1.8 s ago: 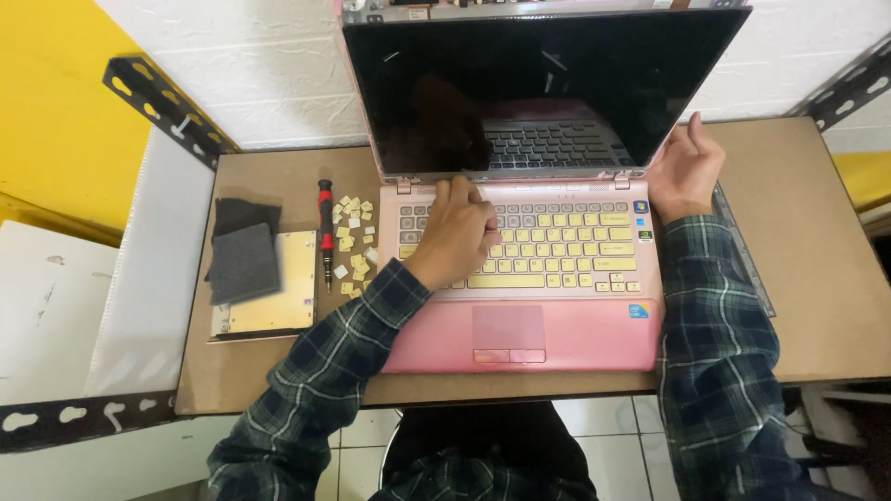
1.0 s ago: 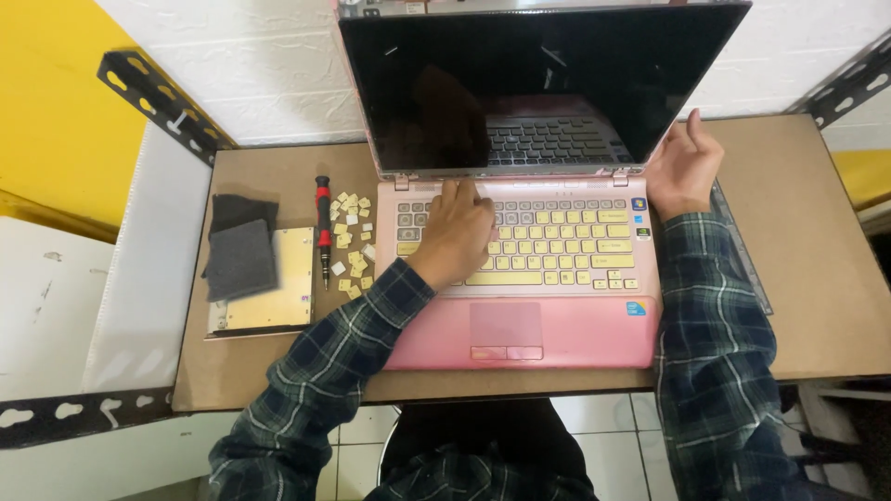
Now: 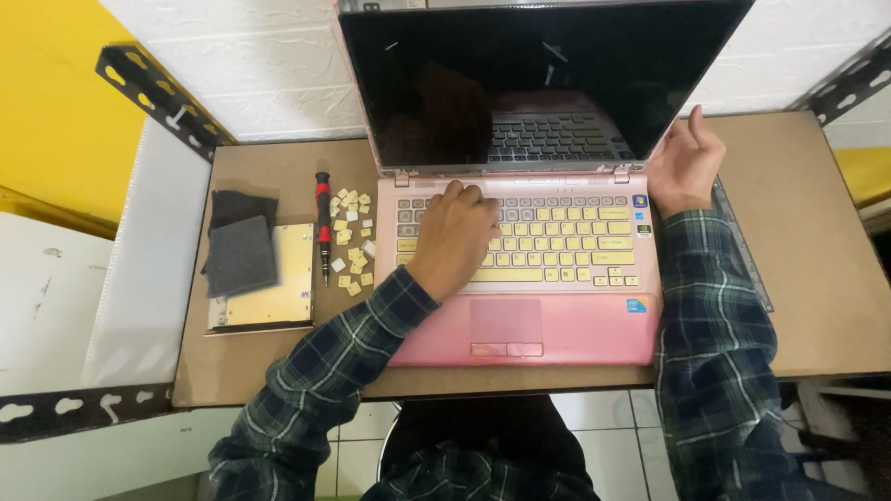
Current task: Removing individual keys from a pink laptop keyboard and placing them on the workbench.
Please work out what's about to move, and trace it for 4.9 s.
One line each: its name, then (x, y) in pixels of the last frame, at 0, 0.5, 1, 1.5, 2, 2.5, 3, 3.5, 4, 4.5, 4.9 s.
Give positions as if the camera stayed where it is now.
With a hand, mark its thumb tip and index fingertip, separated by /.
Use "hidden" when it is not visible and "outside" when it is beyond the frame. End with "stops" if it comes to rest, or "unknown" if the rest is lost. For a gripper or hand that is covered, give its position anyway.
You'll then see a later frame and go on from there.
pale yellow keycap: hidden (492, 232) (492, 215) (523, 246) (337, 228) hidden hidden hidden hidden hidden hidden
left hand: (493, 233)/(489, 222) (490, 244)/(490, 239) (487, 212)/(496, 213) (511, 252)/(518, 250) (335, 228)/(341, 225) (315, 228)/(327, 242) (509, 243)/(495, 232) (505, 226)/(497, 229) (494, 233)/(498, 239) (502, 229)/(508, 224) (478, 223)/(491, 237)

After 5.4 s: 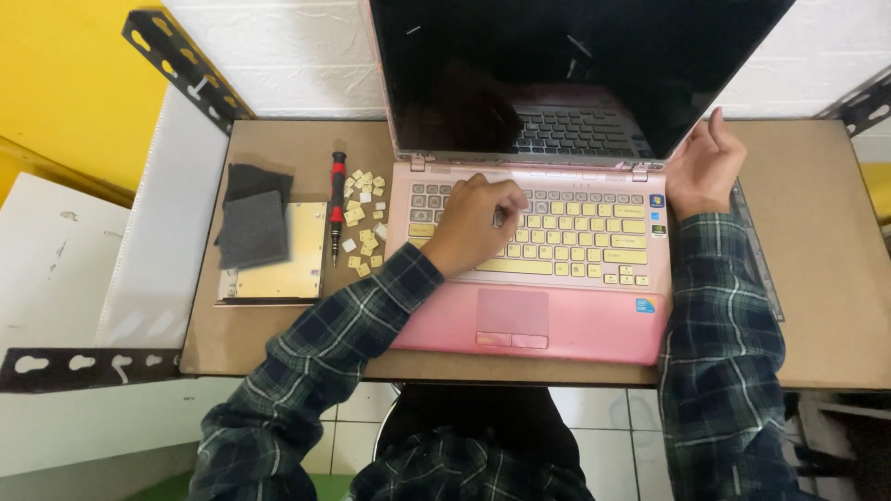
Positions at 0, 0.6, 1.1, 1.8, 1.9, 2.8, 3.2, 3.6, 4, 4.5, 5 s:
pale yellow keycap: (504, 217) (533, 239) (362, 198) hidden hidden hidden hidden hidden hidden hidden hidden
pale yellow keycap: (535, 221) (535, 221) (535, 221) (535, 221) (535, 221) (536, 214) (536, 211) (480, 214) (421, 217) (362, 220) hidden
left hand: (516, 215)/(525, 213) (533, 247)/(530, 243) (357, 193)/(367, 192) (485, 224)/(504, 199) (532, 236)/(548, 209) (515, 223)/(538, 185) (535, 212)/(530, 185) (484, 222)/(455, 209) (400, 239)/(431, 224) (359, 217)/(361, 229) (364, 201)/(369, 201)

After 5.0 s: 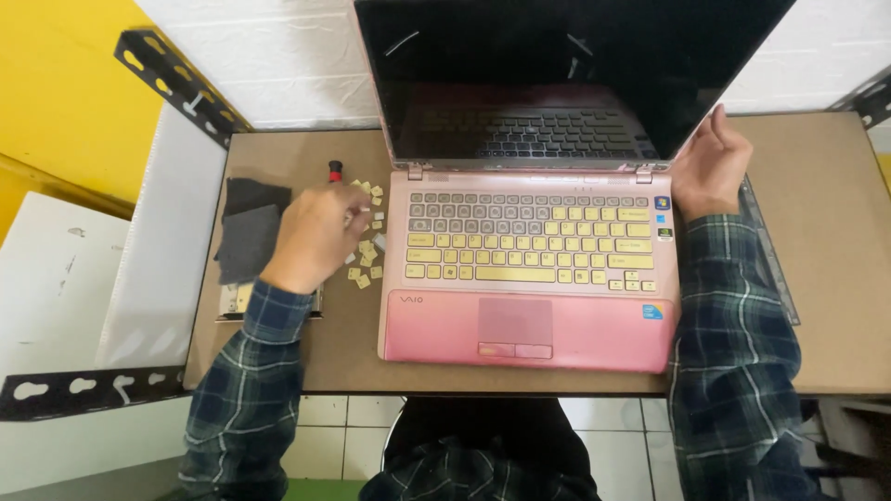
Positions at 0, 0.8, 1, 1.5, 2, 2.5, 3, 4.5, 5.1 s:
pale yellow keycap: (553, 228) (553, 228) (553, 228) (556, 228) (558, 228) (561, 226) hidden (355, 220) hidden
left hand: (364, 212)/(369, 212) (548, 226)/(562, 207) (552, 228)/(561, 198) (552, 235)/(547, 204) (551, 229)/(550, 189) (559, 231)/(562, 199) (550, 236)/(560, 204) (351, 226)/(353, 220) (546, 221)/(575, 190)

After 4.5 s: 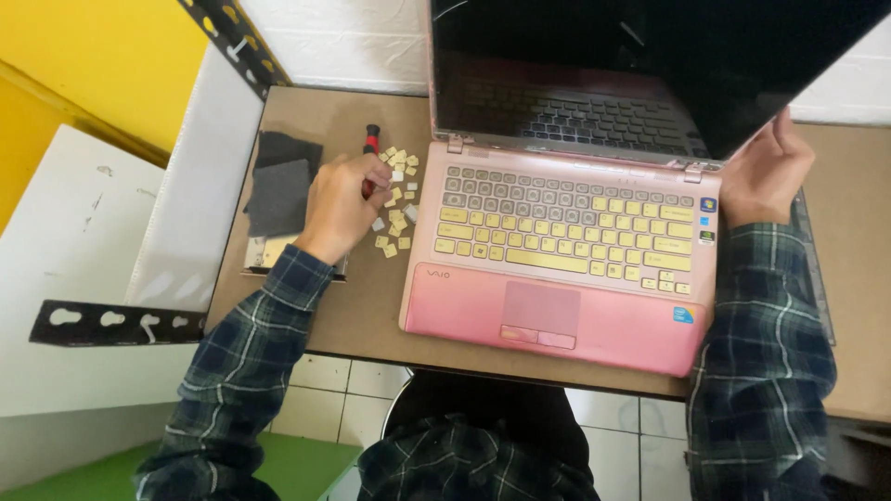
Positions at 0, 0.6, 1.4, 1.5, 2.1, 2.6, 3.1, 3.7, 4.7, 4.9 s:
left hand: (383, 192)/(386, 185) (584, 208)/(621, 179) (581, 204)/(603, 178) (554, 200)/(575, 178) (433, 120)/(388, 70) (455, 136)/(423, 76) (452, 138)/(424, 77) stops
right hand: (788, 100)/(746, 87) (789, 103)/(757, 91) (782, 106)/(760, 85) (769, 107)/(777, 85) (592, 207)/(622, 157) (596, 211)/(610, 151) (597, 213)/(601, 155) (598, 213)/(596, 170) (608, 200)/(604, 178) (604, 198)/(605, 194)

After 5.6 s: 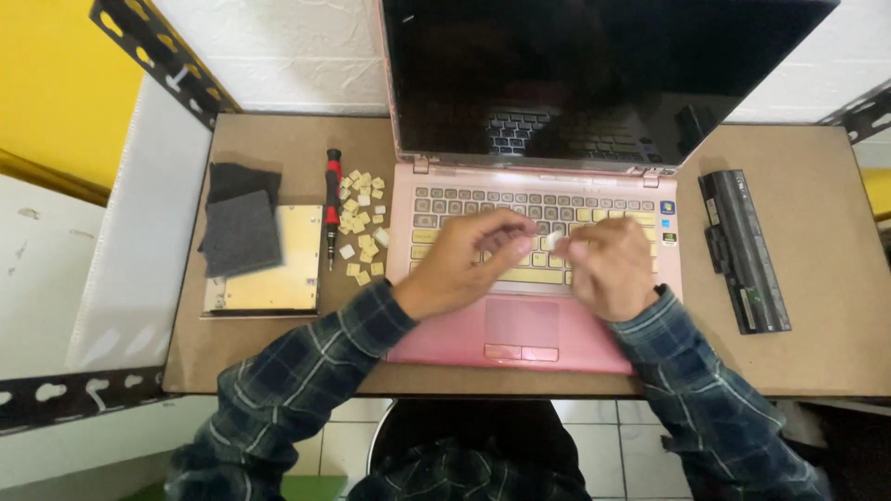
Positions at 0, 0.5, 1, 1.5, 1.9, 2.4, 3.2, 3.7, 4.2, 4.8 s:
pale yellow keycap: (553, 241) (532, 236) (393, 178) (366, 216) hidden hidden hidden hidden hidden hidden
left hand: (530, 244)/(540, 229) (526, 233)/(536, 227) (391, 184)/(397, 173) (364, 218)/(374, 212) (346, 167)/(344, 151) (348, 182)/(329, 178) (351, 181)/(336, 172) (348, 179)/(334, 171) (339, 172)/(322, 166) (357, 183)/(340, 171)
right hand: (571, 253)/(555, 247) (570, 233)/(623, 204) (639, 199)/(659, 153) (584, 218)/(599, 157) (580, 223)/(607, 154) (582, 221)/(611, 160) (581, 221)/(619, 163) (581, 218)/(624, 158) (590, 215)/(619, 168) (593, 223)/(606, 161)

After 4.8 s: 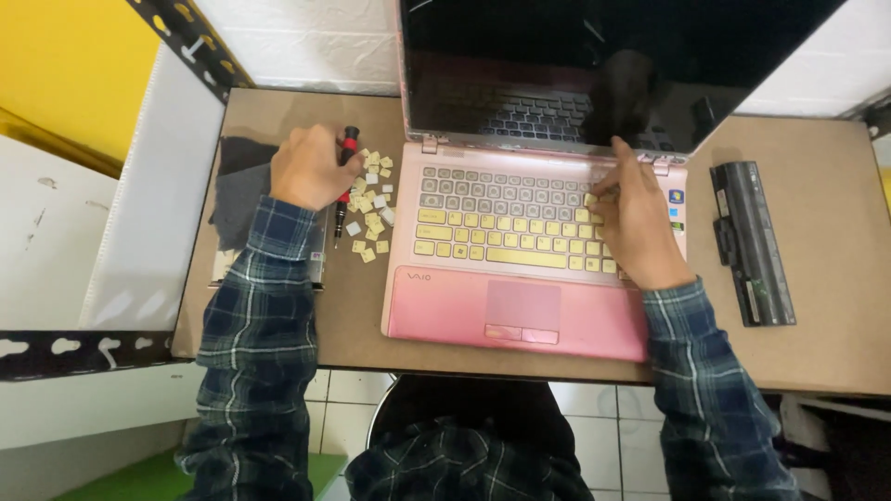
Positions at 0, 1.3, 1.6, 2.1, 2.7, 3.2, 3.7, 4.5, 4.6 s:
pale yellow keycap: (590, 200) (592, 203) (590, 200) (645, 157) (525, 223) (529, 237) (525, 234) hidden hidden
left hand: (361, 161)/(345, 150) (358, 163)/(343, 143) (355, 163)/(340, 143) (356, 156)/(334, 159) (514, 222)/(524, 211) (521, 238)/(533, 227) (521, 238)/(530, 234) (375, 198)/(377, 196) (376, 190)/(371, 185)
right hand: (596, 207)/(612, 144) (595, 205)/(579, 174) (597, 198)/(598, 167) (644, 156)/(663, 115) (542, 217)/(534, 234) (545, 222)/(535, 243) (531, 227)/(531, 233) (648, 245)/(657, 227) (647, 243)/(656, 227)

